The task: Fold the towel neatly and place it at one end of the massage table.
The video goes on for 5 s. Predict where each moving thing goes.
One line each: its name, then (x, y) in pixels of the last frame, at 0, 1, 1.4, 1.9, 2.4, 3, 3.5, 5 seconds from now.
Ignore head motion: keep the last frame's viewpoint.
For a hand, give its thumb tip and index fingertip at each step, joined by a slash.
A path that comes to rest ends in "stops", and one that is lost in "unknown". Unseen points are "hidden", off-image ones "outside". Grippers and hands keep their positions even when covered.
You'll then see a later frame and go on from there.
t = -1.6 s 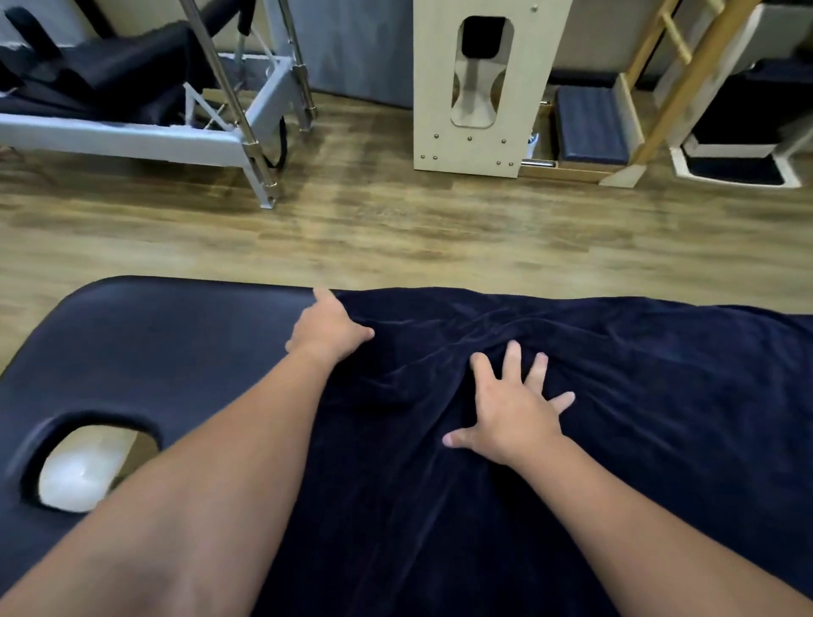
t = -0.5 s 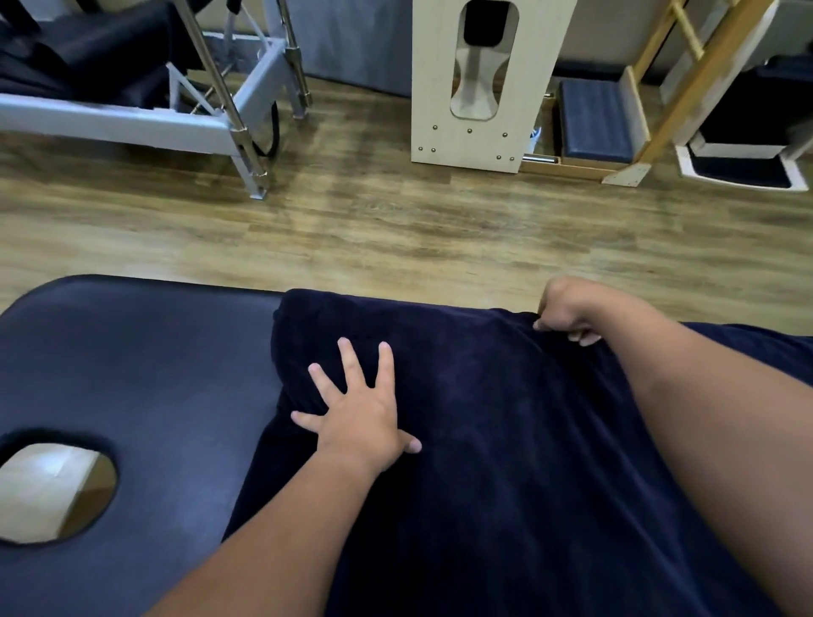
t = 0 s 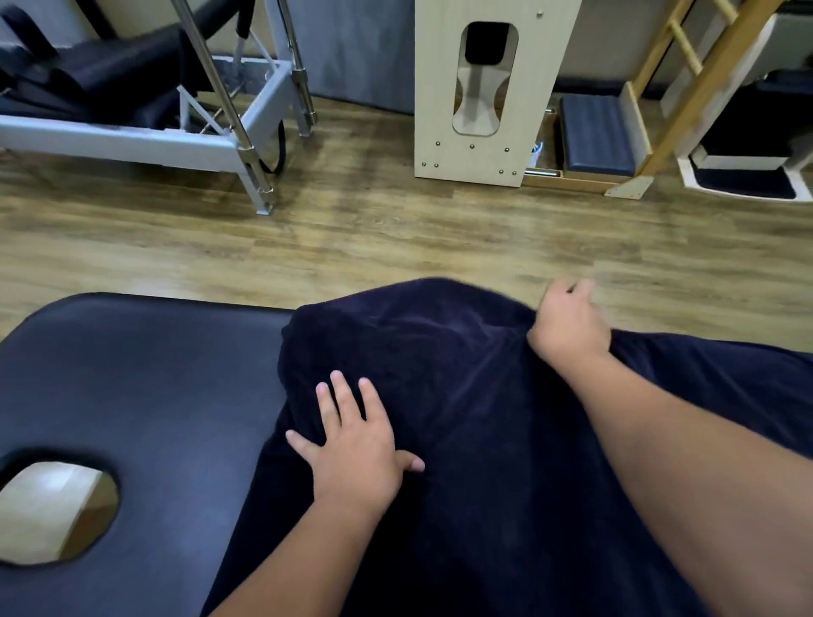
navy towel with white logo: (533, 471) (479, 449) (487, 468) (544, 479) (565, 485) (582, 487) (605, 484) outside
left hand: (421, 456)/(359, 375) (422, 429)/(352, 338) (405, 386)/(378, 306) (559, 531)/(535, 382) (555, 531)/(525, 374) outside/(790, 494) outside outside
right hand: (551, 321)/(559, 298) (438, 287)/(442, 292) (444, 325)/(444, 328) (665, 359)/(665, 350) (685, 308)/(681, 303) outside outside outside

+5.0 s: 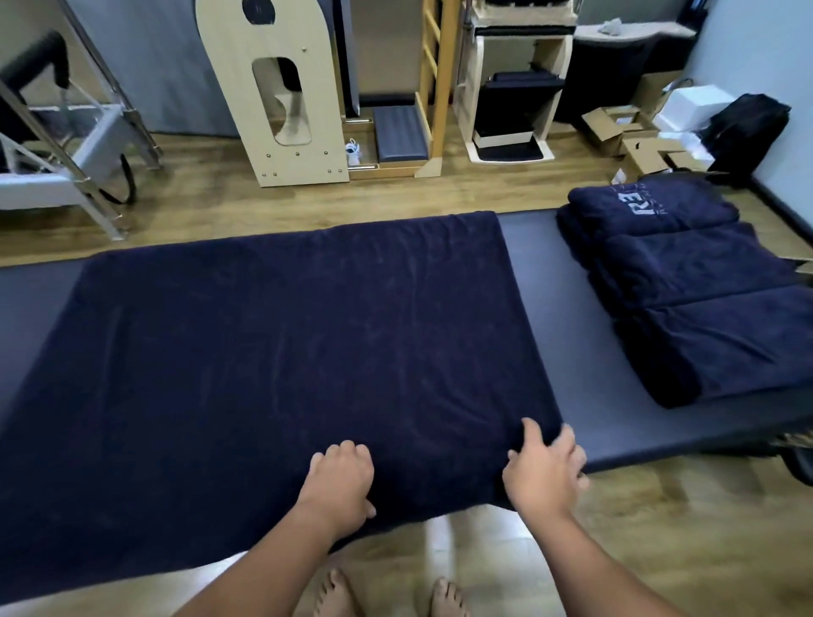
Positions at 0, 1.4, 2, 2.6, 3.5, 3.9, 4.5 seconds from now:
navy towel with white logo: (292, 375) (303, 390) (285, 399) (281, 399) (316, 288) (314, 292) (300, 335)
left hand: (377, 502)/(361, 467) (146, 562)/(168, 551) outside/(118, 587) (124, 480)/(137, 480) (236, 353)/(233, 338) (221, 357)/(233, 351) (205, 442)/(217, 434)
right hand: (511, 454)/(524, 424) (438, 545)/(422, 526) (447, 528)/(441, 489) (464, 446)/(445, 432) (387, 318)/(382, 310) (406, 353)/(395, 340) (410, 398)/(398, 394)

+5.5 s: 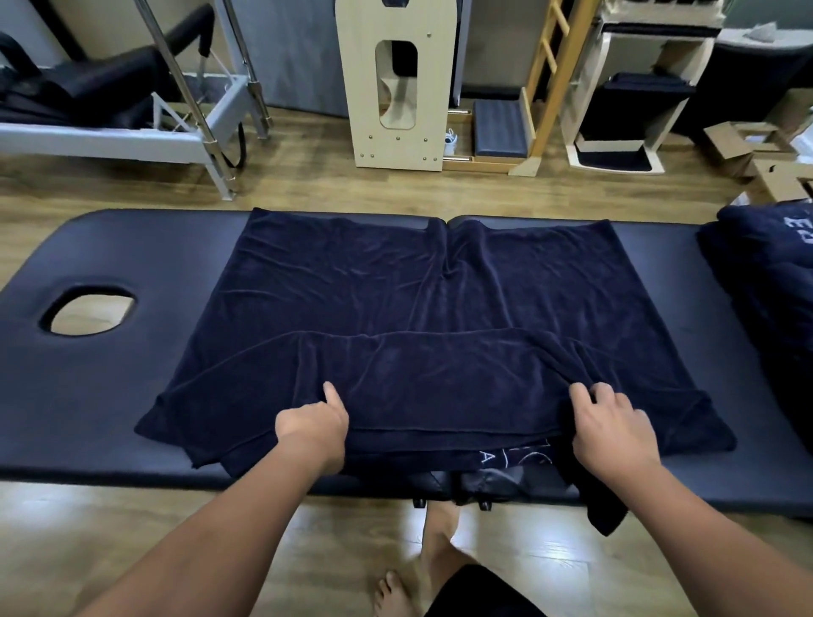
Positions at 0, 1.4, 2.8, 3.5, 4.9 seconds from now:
navy towel with white logo: (434, 343) (441, 311) (529, 299) (554, 315) (538, 320)
left hand: (318, 443)/(326, 374) (386, 238)/(337, 203) (498, 305)/(519, 253) (610, 305)/(619, 268) (624, 321)/(631, 296)
right hand: (596, 437)/(584, 405) (543, 223)/(565, 193) (594, 318)/(622, 299) (676, 375)/(678, 383) (595, 372)/(674, 343)

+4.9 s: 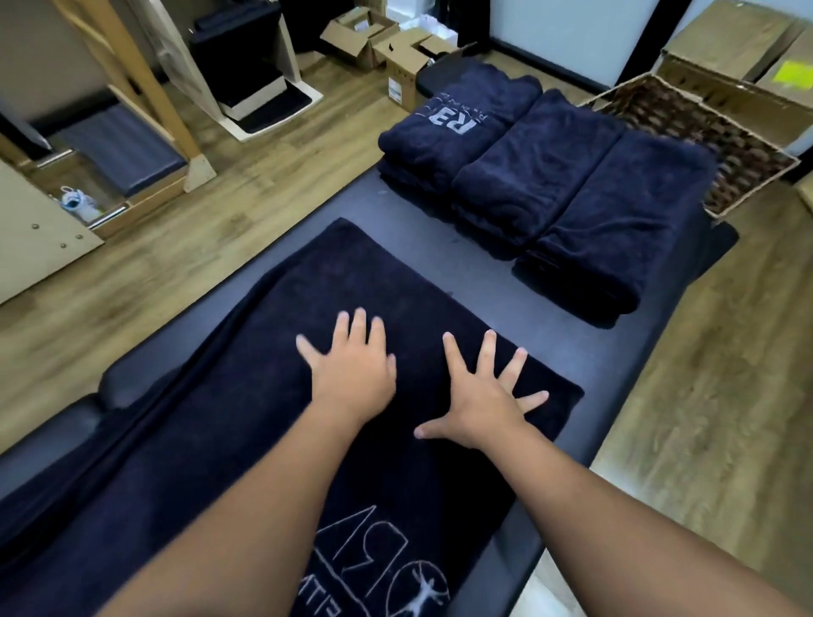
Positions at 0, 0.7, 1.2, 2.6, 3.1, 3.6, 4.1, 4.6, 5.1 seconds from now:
navy towel with white logo: (311, 439) (206, 593) outside outside outside outside outside outside outside
left hand: (393, 350)/(378, 311) outside outside outside outside outside outside outside outside
right hand: (414, 437)/(449, 332) (268, 588)/(255, 527) (60, 554)/(53, 521) outside outside outside outside outside outside

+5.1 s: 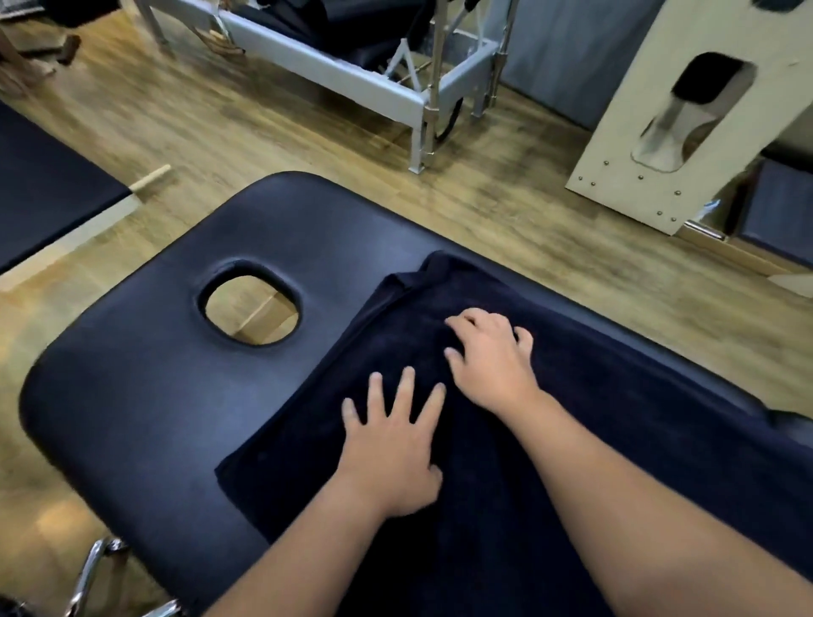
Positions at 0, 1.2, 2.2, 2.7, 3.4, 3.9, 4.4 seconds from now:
navy towel with white logo: (521, 471) (606, 496) (727, 585) outside outside outside (652, 579)
left hand: (439, 462)/(441, 380) (491, 283)/(450, 246) (626, 523)/(650, 384) outside outside outside (664, 384)/(678, 387)
right hand: (448, 346)/(451, 319) (579, 461)/(662, 388) outside outside outside outside outside/(681, 616)

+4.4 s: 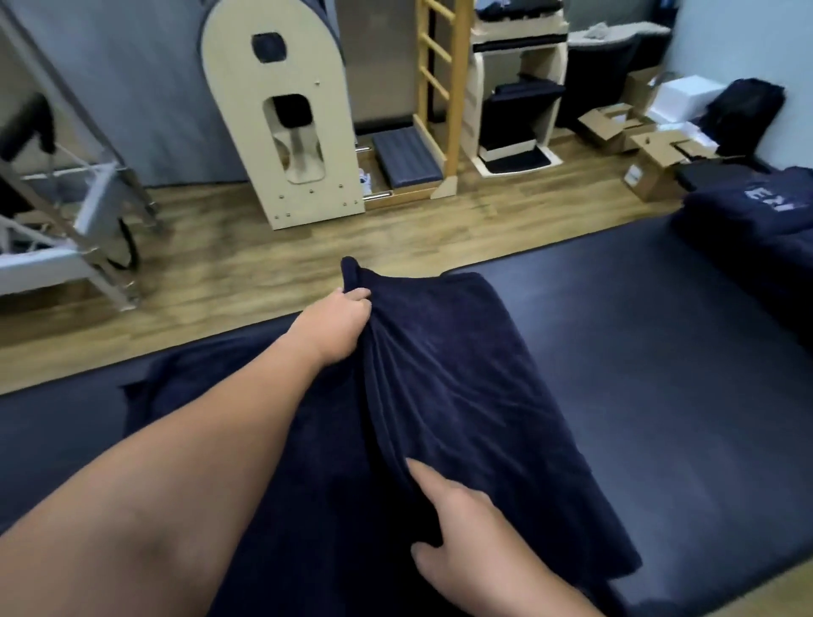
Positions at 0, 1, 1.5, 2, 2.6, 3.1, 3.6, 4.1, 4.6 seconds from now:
navy towel with white logo: (406, 433) (261, 485) (281, 451) (301, 435) (280, 482) (275, 507) (274, 510) (233, 475) (284, 371)
left hand: (347, 323)/(359, 317) (244, 466)/(240, 412) (260, 432)/(230, 355) (270, 402)/(232, 337) (286, 478)/(267, 432) outside outside/(163, 616) (67, 584)/(108, 539) (188, 349)/(182, 330)
right hand: (415, 538)/(403, 439) (221, 577)/(237, 514) (307, 421)/(330, 357) (315, 335)/(341, 295) (314, 541)/(331, 437) outside/(383, 557) outside/(427, 569) (424, 480)/(408, 458) (363, 291)/(373, 290)

